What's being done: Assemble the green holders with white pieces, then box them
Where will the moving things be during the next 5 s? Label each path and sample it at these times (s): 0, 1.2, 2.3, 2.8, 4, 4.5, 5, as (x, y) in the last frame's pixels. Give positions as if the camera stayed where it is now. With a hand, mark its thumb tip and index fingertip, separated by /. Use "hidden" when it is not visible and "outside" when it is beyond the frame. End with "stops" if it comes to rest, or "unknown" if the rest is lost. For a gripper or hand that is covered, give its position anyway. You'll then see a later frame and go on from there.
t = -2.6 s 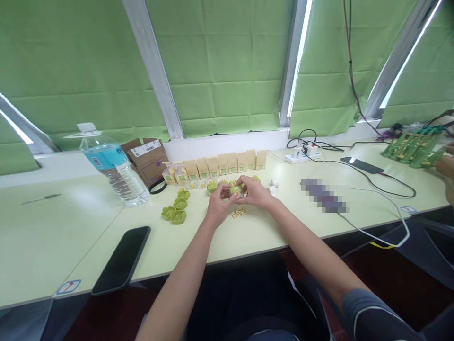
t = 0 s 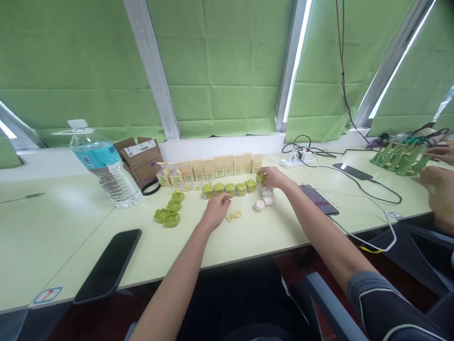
left hand: (228, 201)/(232, 199) (228, 204)/(233, 196) (227, 204)/(233, 200) (231, 209)/(236, 197) (237, 215)/(240, 204) (233, 210)/(239, 201) (234, 209)/(239, 202)
right hand: (264, 186)/(258, 175) (249, 194)/(245, 183) (242, 186)/(243, 173) (216, 196)/(215, 204) (217, 195)/(216, 206) (217, 194)/(223, 207) (217, 194)/(223, 206)

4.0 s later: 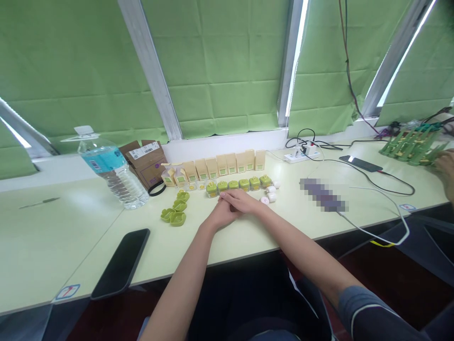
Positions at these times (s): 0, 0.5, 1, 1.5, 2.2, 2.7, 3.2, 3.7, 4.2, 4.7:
green holder: (183, 196) (183, 196) (183, 196) (183, 196) (183, 196) (183, 196) (183, 191) (186, 185) (222, 186) (222, 189)
small yellow clip: hidden hidden hidden hidden hidden (223, 195) (224, 195) (225, 192) (227, 184) (225, 189)
left hand: (241, 212)/(243, 202) (237, 207)/(242, 198) (238, 207)/(242, 199) (231, 198)/(234, 195) (223, 193)/(225, 190) (222, 192)/(220, 189) (188, 192)/(179, 187) (191, 186)/(184, 179) (228, 189)/(225, 178) (227, 196)/(224, 180)
right hand: (221, 193)/(220, 204) (221, 192)/(227, 204) (221, 192)/(227, 204) (223, 190)/(218, 192) (226, 197)/(222, 190) (225, 199)/(224, 197) (225, 198)/(223, 195) (225, 196)/(224, 193) (226, 187)/(223, 184) (224, 193)/(223, 189)

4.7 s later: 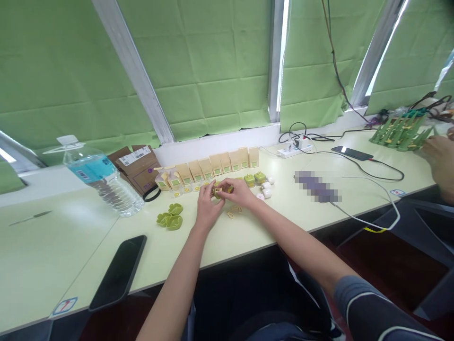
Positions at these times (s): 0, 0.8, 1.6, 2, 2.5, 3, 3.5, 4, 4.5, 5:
left hand: (222, 196)/(217, 181) (223, 199)/(221, 187) stops
right hand: (218, 194)/(217, 190) (223, 195)/(219, 193) (221, 197)/(219, 193) (222, 196)/(220, 193) (223, 195)/(220, 194) (224, 196)/(222, 198) (224, 196)/(223, 199) (224, 197)/(222, 199) (222, 195)/(221, 196) (224, 197)/(220, 195)

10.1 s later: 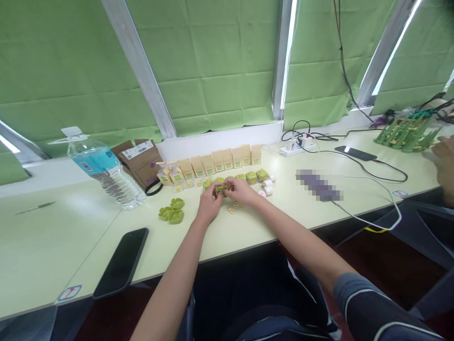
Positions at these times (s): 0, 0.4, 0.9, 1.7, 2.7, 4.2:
white round piece: (262, 194) (262, 194) (262, 194) hidden (257, 195) (230, 184)
left hand: (220, 193)/(223, 187) (220, 194)/(223, 188) (220, 193)/(223, 187) (225, 199)/(226, 186) (226, 199)/(227, 187) (229, 197)/(227, 186)
right hand: (224, 192)/(222, 188) (225, 194)/(222, 190) (225, 193)/(223, 189) (227, 191)/(224, 190) (262, 203)/(262, 199) (228, 185)/(228, 182)

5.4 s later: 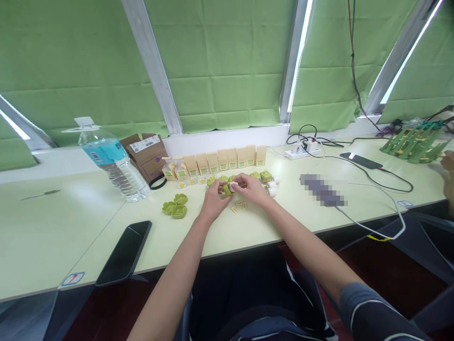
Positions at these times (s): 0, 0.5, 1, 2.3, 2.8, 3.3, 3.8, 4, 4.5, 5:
left hand: (232, 195)/(228, 185) (231, 194)/(228, 184) (232, 193)/(229, 183) (227, 185)/(229, 184) stops
right hand: (232, 185)/(233, 184) (231, 189)/(233, 184) (230, 188)/(228, 183) (228, 190)/(225, 184) (227, 192)/(229, 189) (228, 193)/(229, 190) (229, 194)/(224, 188) (228, 193)/(223, 185) (229, 193)/(229, 190) (230, 188)/(228, 183)

